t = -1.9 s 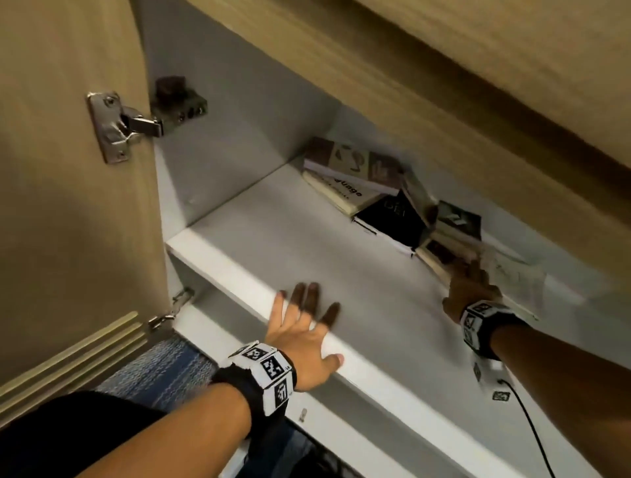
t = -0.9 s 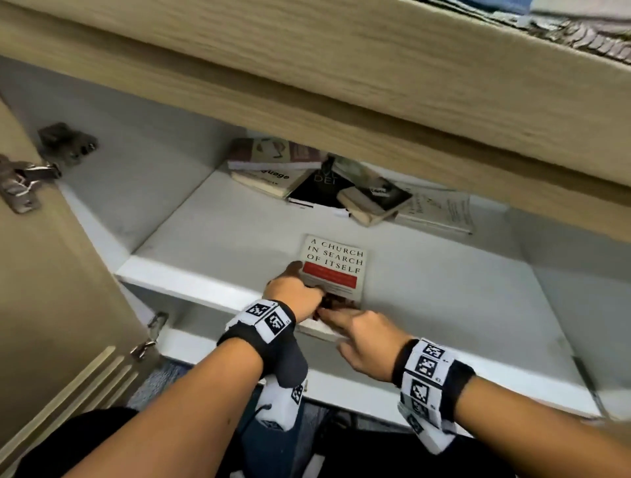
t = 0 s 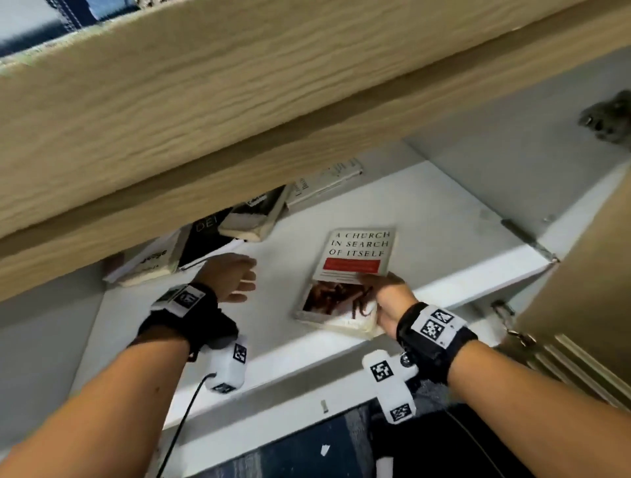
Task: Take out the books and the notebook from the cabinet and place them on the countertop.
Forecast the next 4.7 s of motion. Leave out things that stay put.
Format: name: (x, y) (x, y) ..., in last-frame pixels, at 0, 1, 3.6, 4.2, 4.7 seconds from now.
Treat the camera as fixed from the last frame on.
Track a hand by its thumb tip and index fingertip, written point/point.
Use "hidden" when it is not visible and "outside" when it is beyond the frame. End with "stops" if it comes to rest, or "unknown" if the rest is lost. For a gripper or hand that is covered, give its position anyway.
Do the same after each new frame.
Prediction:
white and red book, A Church in Search of Itself: (350, 277) (350, 272) hidden (340, 284) (354, 334)
black and grey paperback, Wuthering Heights: (256, 213) (329, 233) hidden (359, 262) (365, 283)
maroon and yellow-green book: (126, 262) (126, 262) hidden (247, 278) (269, 290)
left hand: (255, 262)/(259, 266) (303, 257)/(305, 255) unknown
right hand: (354, 282)/(353, 272) (373, 246)/(359, 257) unknown

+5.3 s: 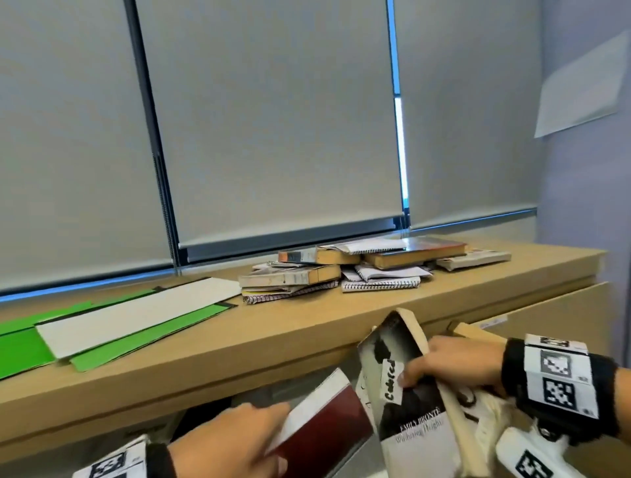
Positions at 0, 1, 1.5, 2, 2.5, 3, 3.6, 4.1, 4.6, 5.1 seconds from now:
white and red book, A Church in Search of Itself: (483, 424) (467, 228) (439, 239) (419, 246) (394, 258) hidden hidden hidden hidden hidden
black and grey paperback, Wuthering Heights: (414, 399) (479, 205) (436, 222) (406, 235) (378, 251) hidden hidden hidden hidden hidden
maroon and yellow-green book: (315, 429) (203, 314) (199, 317) (194, 320) (194, 320) (194, 320) hidden hidden hidden hidden
left hand: (307, 460)/(313, 424) (221, 342)/(217, 324) unknown
right hand: (400, 383)/(411, 396) (481, 194)/(480, 202) unknown

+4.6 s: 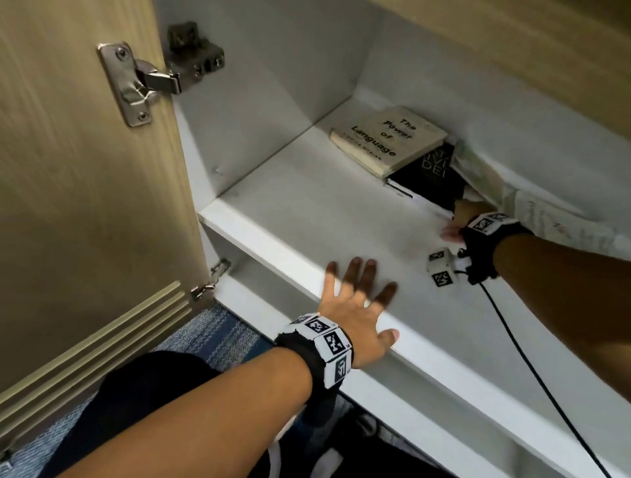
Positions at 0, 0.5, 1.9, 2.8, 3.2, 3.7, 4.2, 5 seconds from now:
black book, Data-Driven DEI: (431, 177) (428, 182) (453, 241) (521, 378) (514, 384) stops
cream book, The Power of Language: (387, 139) (387, 139) (387, 139) (387, 139) (380, 182) (386, 186) (413, 201) (444, 255)
left hand: (397, 327)/(394, 280) (396, 330)/(396, 282) (435, 232)/(403, 230) (487, 296)/(477, 306) (386, 237)/(384, 188) (372, 202)/(362, 164) (361, 234)/(362, 212) (380, 273)/(406, 247)
right hand: (447, 209)/(449, 214) (451, 218)/(449, 225) (510, 307)/(488, 317) (583, 393)/(559, 376) (574, 394)/(548, 379) (576, 395)/(546, 377) (568, 387)/(548, 378) (570, 388)/(555, 384)

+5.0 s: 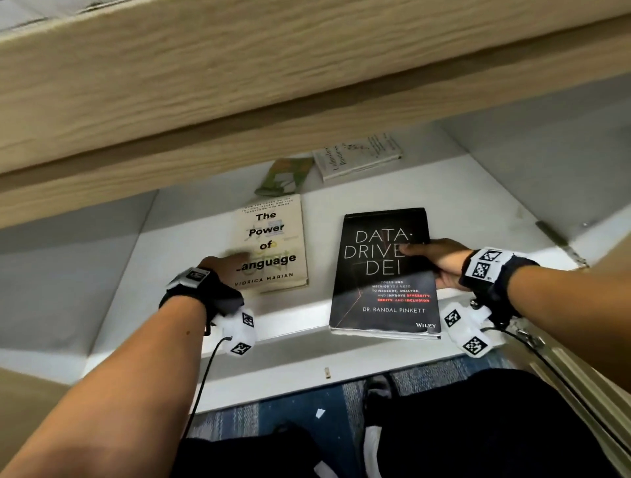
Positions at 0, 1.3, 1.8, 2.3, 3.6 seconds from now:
black book, Data-Driven DEI: (385, 271) (384, 299) hidden hidden hidden
cream book, The Power of Language: (266, 244) (380, 236) hidden hidden hidden
left hand: (231, 297)/(245, 260) (368, 247)/(347, 285) unknown
right hand: (398, 250)/(399, 253) (400, 231)/(393, 250) unknown

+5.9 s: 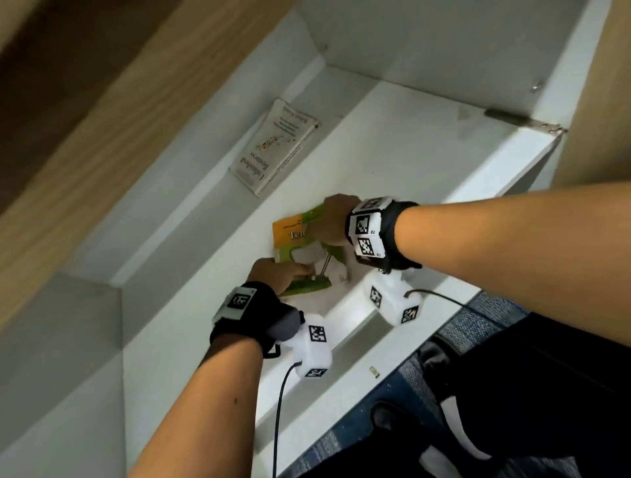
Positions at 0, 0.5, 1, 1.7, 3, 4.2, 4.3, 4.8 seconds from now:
green and orange Tennis book: (309, 251) (338, 193) (352, 182) (354, 182) (342, 195) hidden hidden hidden
white book, Unfinished Business: (275, 146) (275, 146) (273, 146) (279, 182) (274, 203) hidden hidden outside
right hand: (313, 222)/(329, 215) (345, 196)/(345, 199) (358, 195)/(349, 197) (361, 193)/(357, 194) (362, 195)/(354, 199) unknown

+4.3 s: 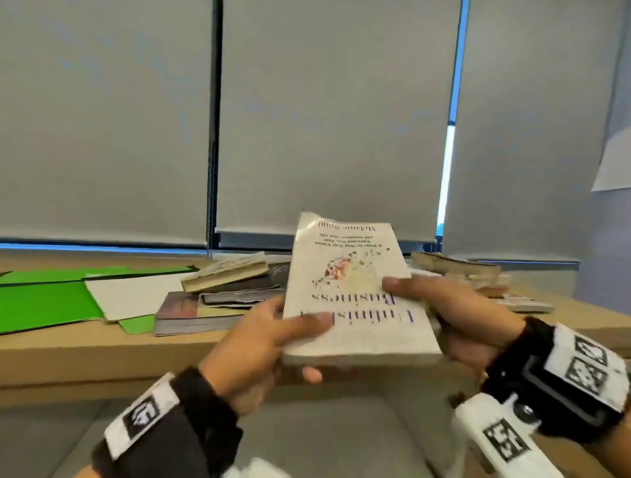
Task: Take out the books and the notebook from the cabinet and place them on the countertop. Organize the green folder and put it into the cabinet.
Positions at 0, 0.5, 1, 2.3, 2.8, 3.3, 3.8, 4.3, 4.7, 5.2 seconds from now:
white book, Unfinished Business: hidden (310, 258) (290, 261) (290, 261) (290, 261) (290, 261) (290, 261) (290, 261) (290, 261) hidden
green folder with black spine: (49, 306) (49, 306) (49, 306) (49, 306) (38, 306) (43, 268) outside (46, 190) (70, 196) (65, 175)

